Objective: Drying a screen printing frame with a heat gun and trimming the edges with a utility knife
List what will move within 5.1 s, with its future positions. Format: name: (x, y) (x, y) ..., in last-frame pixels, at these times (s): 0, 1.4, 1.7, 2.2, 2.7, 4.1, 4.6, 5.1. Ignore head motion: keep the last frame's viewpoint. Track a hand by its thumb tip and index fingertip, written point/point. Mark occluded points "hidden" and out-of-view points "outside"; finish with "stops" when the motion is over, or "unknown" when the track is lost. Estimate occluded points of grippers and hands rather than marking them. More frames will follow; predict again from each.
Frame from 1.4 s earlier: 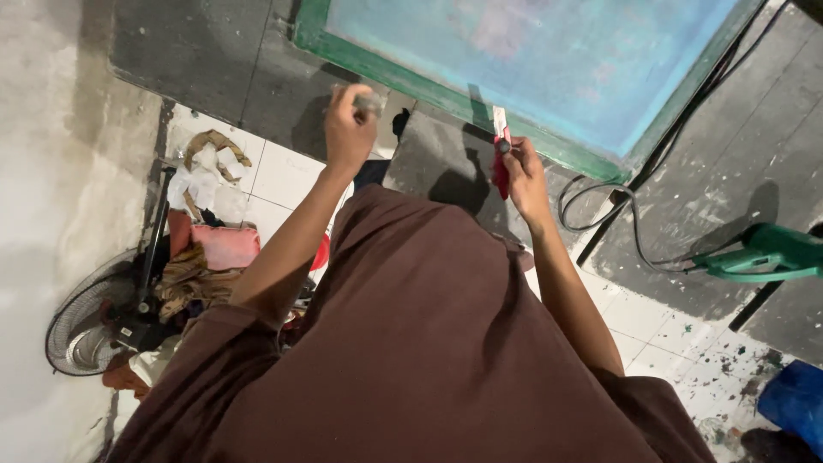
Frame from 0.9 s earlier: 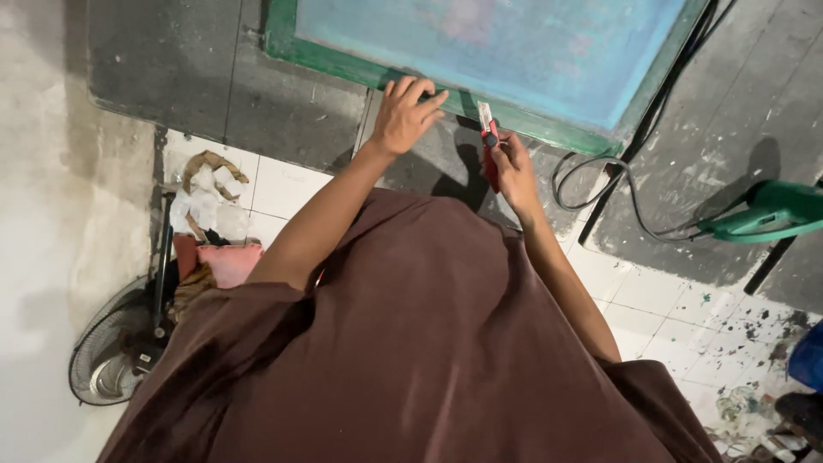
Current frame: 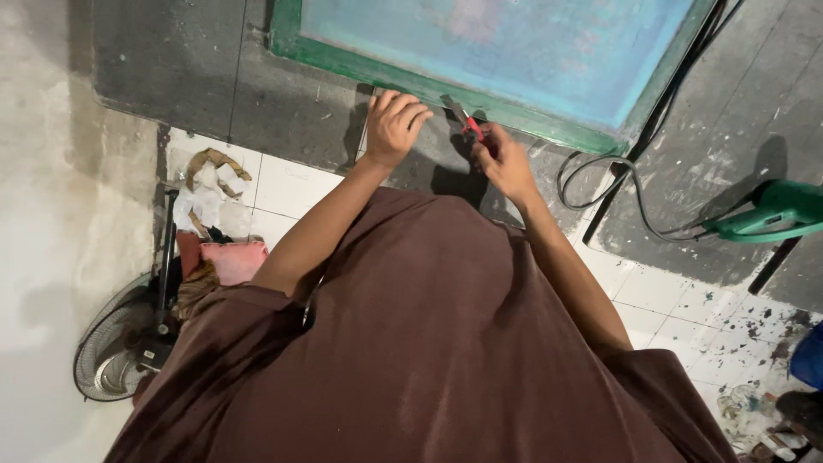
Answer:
red utility knife: (473, 127) (473, 127) (464, 123) (483, 131) (452, 118) (476, 152) (469, 130) (445, 115)
left hand: (433, 112)/(424, 111) (379, 109)/(377, 123) (407, 107)/(392, 85) (416, 101)/(409, 100) (411, 105)/(402, 104) (420, 102)/(422, 77) (417, 89)/outside (421, 71)/outside
right hand: (477, 148)/(476, 136) (474, 143)/(476, 128) (468, 141)/(469, 123) (485, 149)/(485, 132) (454, 134)/(453, 116) (478, 166)/(478, 151) (469, 144)/(471, 128) (450, 127)/(448, 106)

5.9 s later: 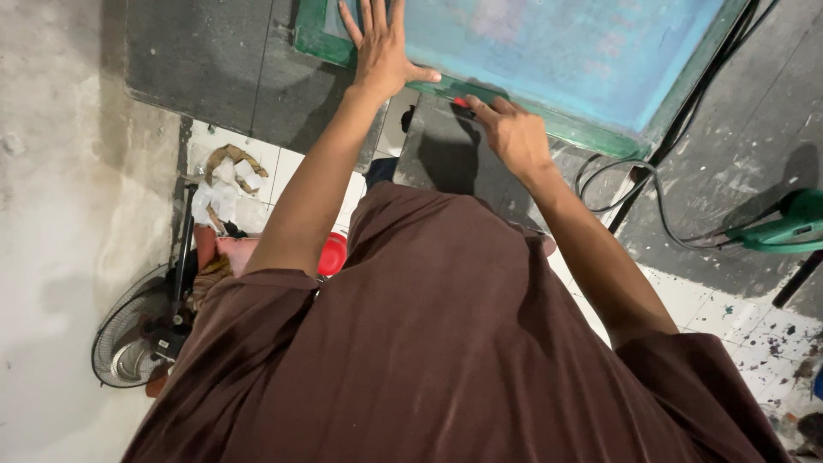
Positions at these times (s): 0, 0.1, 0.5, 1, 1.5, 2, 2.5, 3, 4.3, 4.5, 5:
red utility knife: (463, 103) (466, 104) (492, 114) (496, 121) (506, 130) (487, 122) (448, 114) (487, 103) (479, 108) (487, 111) (496, 120)
left hand: (441, 72)/outside (442, 72)/outside (457, 81)/outside (425, 78)/(433, 70) (420, 82)/(426, 84) (407, 99)/(403, 107) (407, 112)/(406, 112) (415, 105)/(404, 121) (431, 93)/(426, 73) (445, 89)/(423, 79) (436, 83)/(430, 89)
right hand: (494, 119)/(470, 96) (500, 122)/(473, 98) (499, 128)/(497, 105) (497, 132)/(499, 110) (509, 141)/(508, 121) (490, 135)/(486, 113) (466, 127)/(452, 109) (489, 116)/(486, 90) (481, 121)/(478, 97) (489, 123)/(487, 102) (497, 132)/(497, 110)

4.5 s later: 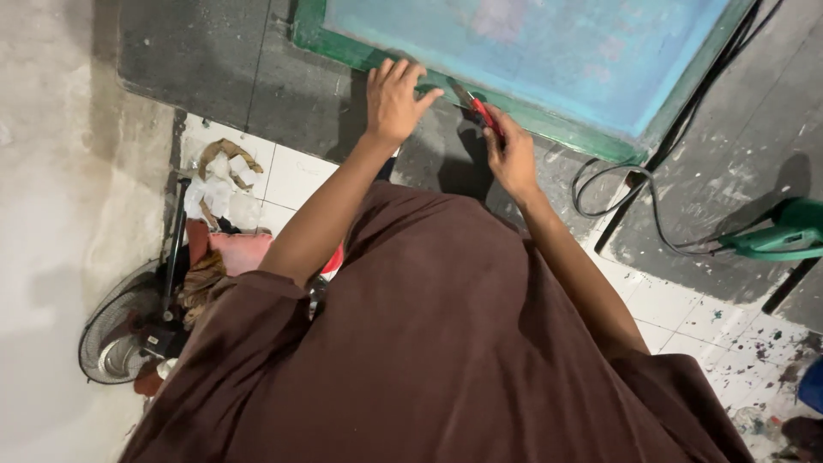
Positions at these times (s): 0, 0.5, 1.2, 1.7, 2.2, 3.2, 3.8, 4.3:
red utility knife: (484, 113) (492, 123) (489, 124) (458, 108) (449, 108) (449, 111) (473, 118) (458, 107)
left hand: (442, 90)/(420, 79) (433, 84)/(426, 90) (426, 92)/(422, 95) (416, 96)/(414, 97) (416, 100)/(413, 98) (412, 98)/(412, 100) (442, 130)/(428, 127) (458, 116)/(445, 123)
right hand: (485, 125)/(484, 104) (493, 135)/(493, 113) (488, 135)/(488, 113) (466, 125)/(460, 100) (459, 122)/(446, 102) (466, 124)/(450, 104) (476, 136)/(468, 115) (462, 127)/(456, 98)

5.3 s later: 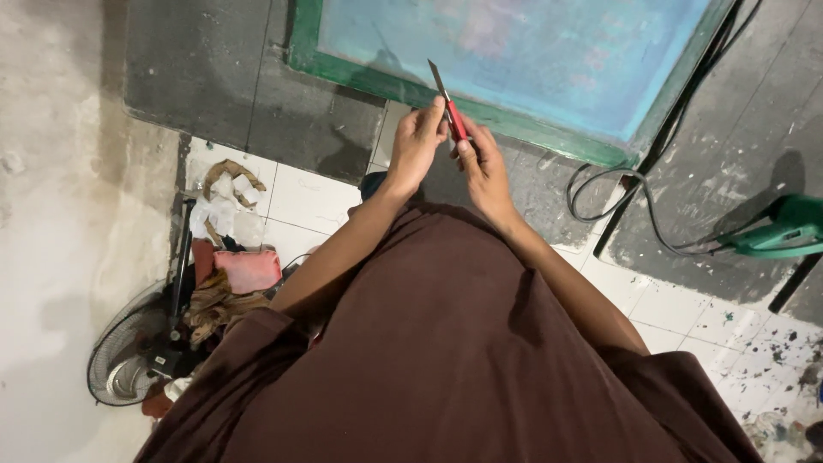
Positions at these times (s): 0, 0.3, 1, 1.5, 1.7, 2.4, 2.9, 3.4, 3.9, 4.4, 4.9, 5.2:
red utility knife: (455, 118) (457, 120) (486, 129) (483, 142) (485, 144) (452, 130) (467, 138) (474, 155) (468, 144) (442, 122) (440, 123) (438, 127)
left hand: (441, 99)/(446, 133) (455, 119)/(439, 122) (408, 108)/(406, 124) (439, 105)/(436, 98) (438, 109)/(434, 111) (420, 120)/(416, 121) (405, 118)/(402, 124) (418, 109)/(411, 92) (414, 110)/(412, 110) (406, 115)/(405, 113) stops
right hand: (463, 140)/(459, 113) (464, 142)/(457, 119) (491, 130)/(479, 137) (487, 137)/(481, 158) (487, 139)/(483, 160) (453, 139)/(454, 129) (470, 151)/(472, 141) (472, 169)/(473, 161) (468, 158)/(468, 151) (444, 133)/(445, 126) stops

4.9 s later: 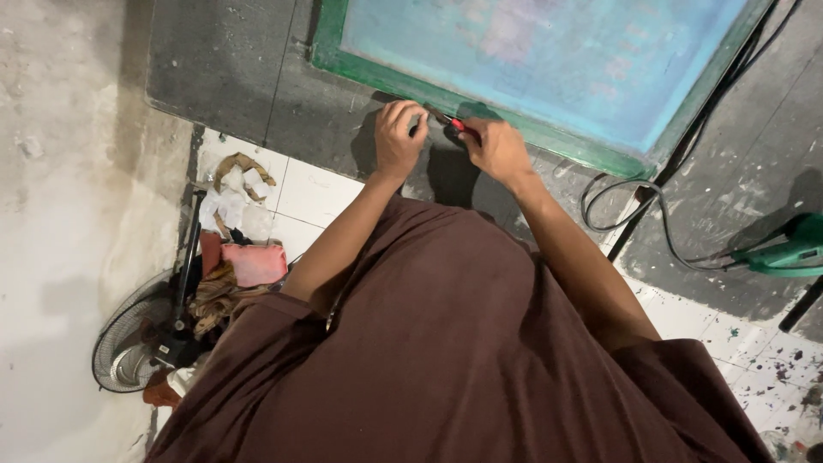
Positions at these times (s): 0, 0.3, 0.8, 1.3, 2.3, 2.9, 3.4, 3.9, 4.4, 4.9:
red utility knife: (458, 125) (455, 129) (468, 141) (460, 140) (400, 104) (408, 114) (499, 174) (615, 182) (700, 205) (753, 186)
left hand: (422, 118)/(423, 115) (421, 114)/(421, 112) (371, 101)/(362, 102) (369, 88)/(368, 87) (359, 95)/(358, 93) (357, 94)/(357, 93) (372, 98)/(373, 100) (588, 205)/(601, 204) outside (679, 211)/(686, 151)
right hand: (463, 136)/(462, 130) (461, 141)/(463, 133) (470, 155)/(470, 145) (461, 154)/(461, 148) (402, 115)/(407, 106) (412, 128)/(421, 121) (496, 186)/(498, 181) (596, 185)/(612, 190) (687, 205)/(695, 208) (736, 195)/(751, 198)

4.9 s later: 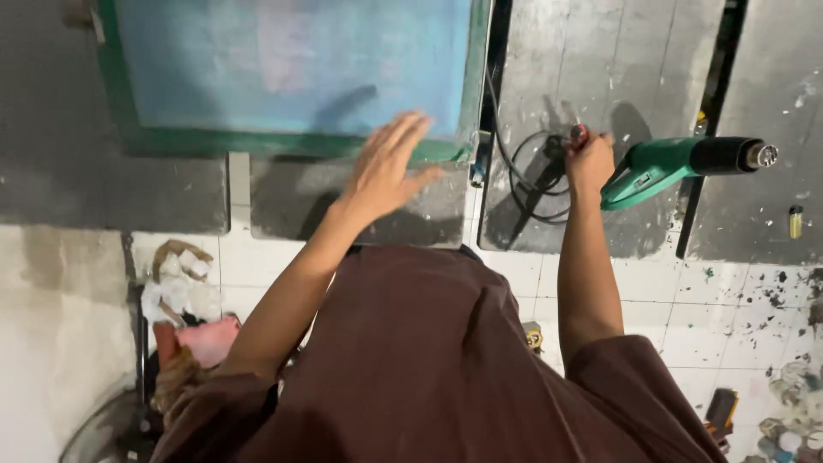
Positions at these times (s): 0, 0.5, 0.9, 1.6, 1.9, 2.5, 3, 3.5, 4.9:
red utility knife: (577, 134) (592, 110) (579, 65) (572, 76) (578, 75) (596, 73) (594, 64) (605, 52) (559, 69)
left hand: (446, 178)/(433, 125) (394, 187)/(368, 153) (352, 175)/(315, 148) stops
right hand: (568, 146)/(580, 144) (565, 127)/(594, 138) (582, 64)/(590, 80) (579, 72)/(588, 77) (581, 81)/(591, 73) (605, 72)/(609, 72) (597, 70)/(603, 66) (615, 47)/(625, 45) (567, 83)/(580, 76)

